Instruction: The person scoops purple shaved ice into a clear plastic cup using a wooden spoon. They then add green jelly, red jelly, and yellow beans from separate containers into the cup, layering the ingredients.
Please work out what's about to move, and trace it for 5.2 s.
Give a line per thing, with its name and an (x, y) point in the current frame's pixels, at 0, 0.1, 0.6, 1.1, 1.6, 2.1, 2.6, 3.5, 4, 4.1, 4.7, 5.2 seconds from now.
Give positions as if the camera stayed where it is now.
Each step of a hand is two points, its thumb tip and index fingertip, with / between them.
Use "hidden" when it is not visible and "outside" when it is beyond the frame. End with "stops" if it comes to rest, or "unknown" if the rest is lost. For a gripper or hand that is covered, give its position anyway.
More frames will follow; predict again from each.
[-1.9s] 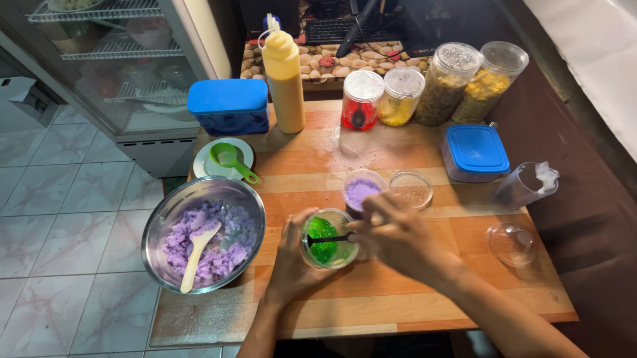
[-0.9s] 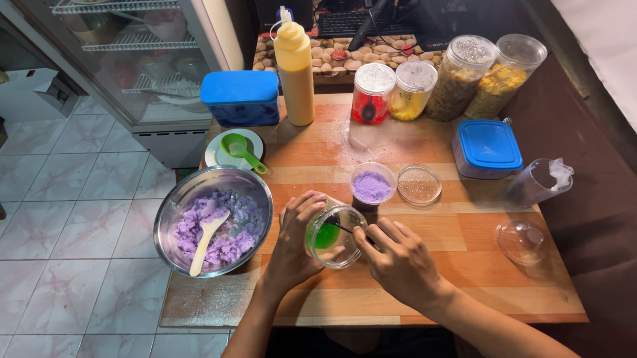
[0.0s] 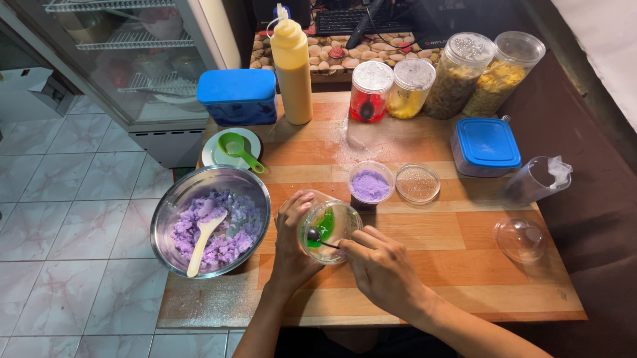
clear jar of green jelly: (326, 232) (327, 232) (322, 226) (315, 218) (318, 218) (318, 217) stops
small black spoon: (321, 241) (322, 242) (318, 244) (318, 243) (319, 243) (320, 242) (320, 243) (358, 203) (378, 188) stops
left hand: (349, 249)/(310, 205) (349, 250)/(310, 205) (343, 236)/(300, 201) (337, 226)/(289, 197) (341, 228)/(290, 196) (341, 226)/(290, 195) (341, 226)/(292, 195) (346, 232)/(300, 192) (345, 230)/(300, 192) stops
right hand: (350, 255)/(342, 246) (350, 255)/(341, 245) (346, 252)/(343, 246) (351, 253)/(348, 248) (351, 257)/(349, 247) (352, 257)/(350, 247) (353, 258)/(349, 248) (397, 218)/(389, 219) (399, 201)/(400, 198) (395, 205)/(398, 199) (395, 211)/(397, 201) (400, 212)/(401, 203)

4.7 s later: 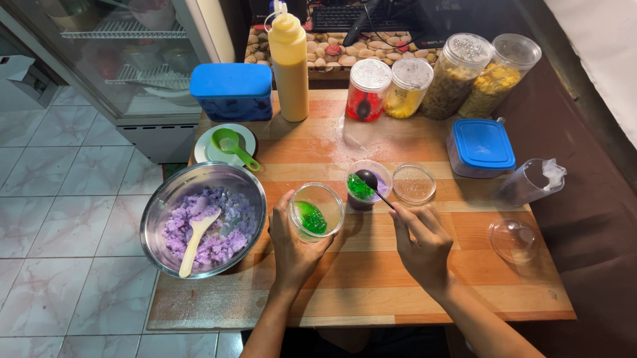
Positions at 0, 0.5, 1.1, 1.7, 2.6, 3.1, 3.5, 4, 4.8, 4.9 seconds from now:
clear jar of green jelly: (315, 212) (314, 212) (316, 214) (321, 222) (305, 217) (315, 222) (326, 231) (320, 233) (296, 202) (301, 203)
clear round jar lid: (413, 184) (413, 184) (413, 184) (413, 184) (409, 185) (420, 171) (354, 207) (315, 228) (293, 194) (297, 195)
small black spoon: (376, 190) (377, 192) (376, 194) (322, 231) (308, 217) stops
left hand: (338, 228)/(292, 191) (338, 229)/(293, 191) (339, 230)/(293, 193) (342, 242)/(301, 199) (340, 234)/(291, 198) (350, 243)/(298, 198) (358, 253)/(308, 201) (347, 252)/(302, 202) (334, 215)/(273, 184) (339, 217)/(284, 181)
right hand: (392, 211)/(395, 201) (396, 212)/(398, 203) (393, 214)/(395, 204) (342, 232)/(343, 223) (401, 209)/(425, 154) (409, 197)/(444, 130) (365, 242)/(350, 158) (328, 261)/(280, 238) (301, 234)/(307, 179) (310, 246)/(274, 187)

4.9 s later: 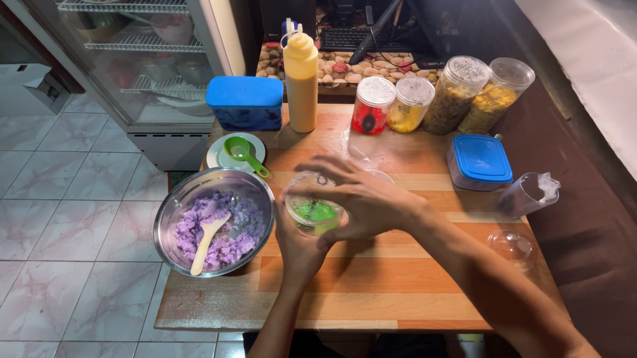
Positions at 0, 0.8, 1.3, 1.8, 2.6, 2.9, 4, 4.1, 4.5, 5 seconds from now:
clear jar of green jelly: (314, 206) (323, 157) (337, 115) (333, 107) stops
clear round jar lid: (314, 196) (323, 143) (339, 95) (333, 87) stops
clear jar of red jelly: (373, 106) (373, 106) (373, 106) (373, 106) (370, 130) (349, 124) (342, 260) (339, 256) (338, 245) (342, 245)
clear round jar lid: (376, 91) (376, 91) (376, 91) (376, 91) (370, 110) (351, 100) (372, 256) (397, 252) (457, 192) (439, 204)
left hand: (347, 222)/(295, 186) (357, 176)/(303, 140) (345, 176)/(301, 147) (344, 180)/(304, 149) (335, 193)/(302, 169) (316, 192)/(300, 181) (310, 225)/(343, 220) (312, 226)/(344, 222) (309, 228)/(337, 222) (310, 224)/(338, 220)
right hand: (321, 248)/(289, 190) (323, 183)/(301, 129) (336, 130)/(327, 85) (334, 125)/(329, 74) (362, 139)/(360, 100) (342, 134)/(339, 88) (357, 280)/(324, 237) (368, 265)/(346, 215) (463, 166)/(440, 168) (440, 184)/(442, 178)

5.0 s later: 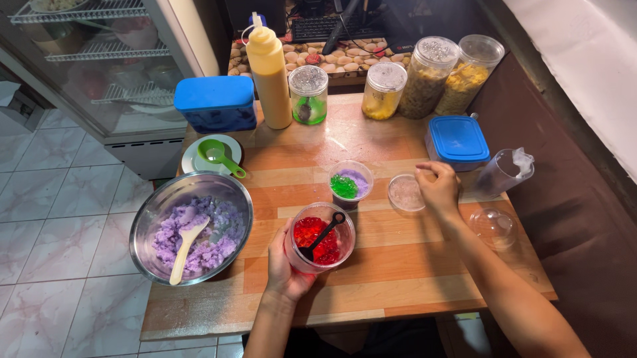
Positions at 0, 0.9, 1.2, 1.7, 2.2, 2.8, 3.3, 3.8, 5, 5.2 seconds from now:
clear jar of red jelly: (318, 240) (310, 236) (318, 236) (314, 235) (309, 230) (298, 229) (296, 229) (297, 228) (304, 239) (299, 240)
small black spoon: (321, 237) (326, 224) (319, 231) (318, 235) (322, 227) (356, 192) (370, 166) (362, 169) (303, 233) (303, 233)
left hand: (289, 222)/(316, 214) (258, 226)/(288, 214) (273, 225)/(296, 215) (269, 225)/(293, 215) (258, 224)/(286, 212) (254, 229)/(280, 212) (252, 230)/(274, 215) (253, 230)/(275, 215) (263, 233)/(291, 218) (260, 234)/(287, 218)
right hand: (418, 169)/(419, 164) (352, 228)/(357, 227) (341, 229)/(341, 240) (350, 224)/(356, 235) (357, 222)/(356, 232) (392, 195)/(387, 201) (393, 169)/(395, 170) (382, 181)/(385, 176) (341, 212)/(358, 145) (344, 209)/(358, 149)

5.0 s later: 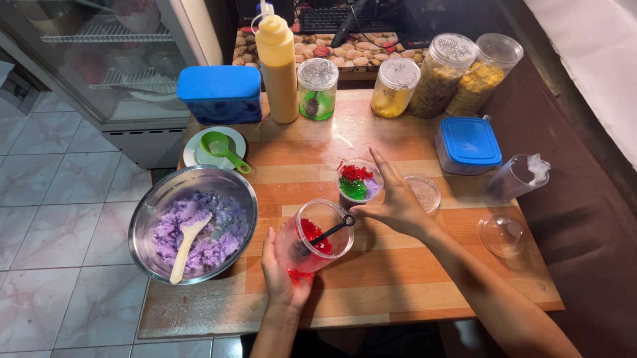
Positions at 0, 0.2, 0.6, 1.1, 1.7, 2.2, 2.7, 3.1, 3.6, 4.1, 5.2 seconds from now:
clear jar of red jelly: (313, 240) (309, 241) (301, 242) (301, 242) (302, 241) (302, 240) (302, 241) (302, 242) (302, 244) (301, 243) (356, 250)
clear round jar lid: (423, 194) (423, 194) (423, 194) (423, 194) (423, 194) (423, 194) (423, 194) (423, 194) (423, 194) (423, 194) (418, 181)
clear plastic cup of purple shaved ice: (358, 184) (350, 184) (329, 186) stops
left hand: (269, 230)/(297, 216) (266, 232)/(294, 217) (256, 236)/(285, 219) (256, 236)/(282, 221) (258, 236)/(285, 219) (257, 234)/(285, 218) (257, 235)/(284, 219) (256, 235)/(286, 220) (257, 238)/(285, 220) (255, 238)/(283, 222) (318, 233)/(353, 221)
right hand: (350, 213)/(371, 144) (352, 210)/(370, 148) (377, 173)/(361, 153) (348, 187)/(340, 178) (355, 167)/(352, 165) (331, 169)/(321, 164) (353, 174)/(344, 160) (353, 192)/(348, 179) (353, 168)/(351, 165) (332, 168)/(316, 167) (401, 196)/(401, 163)

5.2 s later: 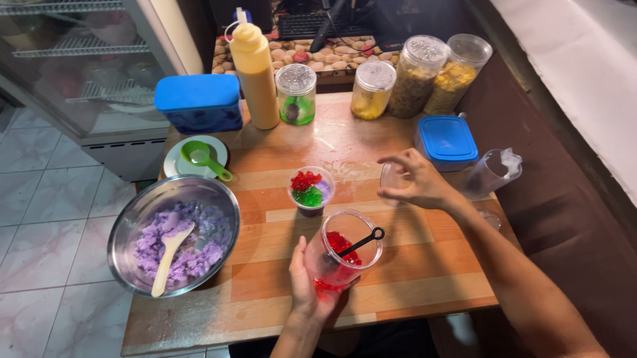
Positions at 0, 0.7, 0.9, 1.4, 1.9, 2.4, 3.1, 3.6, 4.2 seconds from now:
clear jar of red jelly: (340, 253) (361, 250) (363, 240) (379, 207) (344, 124) (335, 98) stops
clear round jar lid: (395, 182) (374, 228) (377, 219) (388, 184) (341, 107) (331, 80) stops
tall lidded jar of brown flakes: (415, 78) (415, 78) (415, 78) (415, 78) (415, 78) (415, 78) (415, 78) (414, 84) (403, 107)
left hand: (301, 238)/(335, 224) (330, 232)/(362, 223) (328, 233)/(351, 219) (373, 228)/(346, 205) (334, 232)/(313, 219) (303, 229)/(278, 214) (316, 233)/(295, 223) (315, 241)/(294, 230) (320, 247)/(298, 236)
right hand: (382, 197)/(381, 165) (377, 267)/(345, 226) (370, 238)/(356, 197) (367, 203)/(378, 160) (331, 130)/(335, 92) (327, 102)/(324, 66) (404, 42)/(416, 13) (411, 90)/(419, 41) (395, 109)/(415, 61)

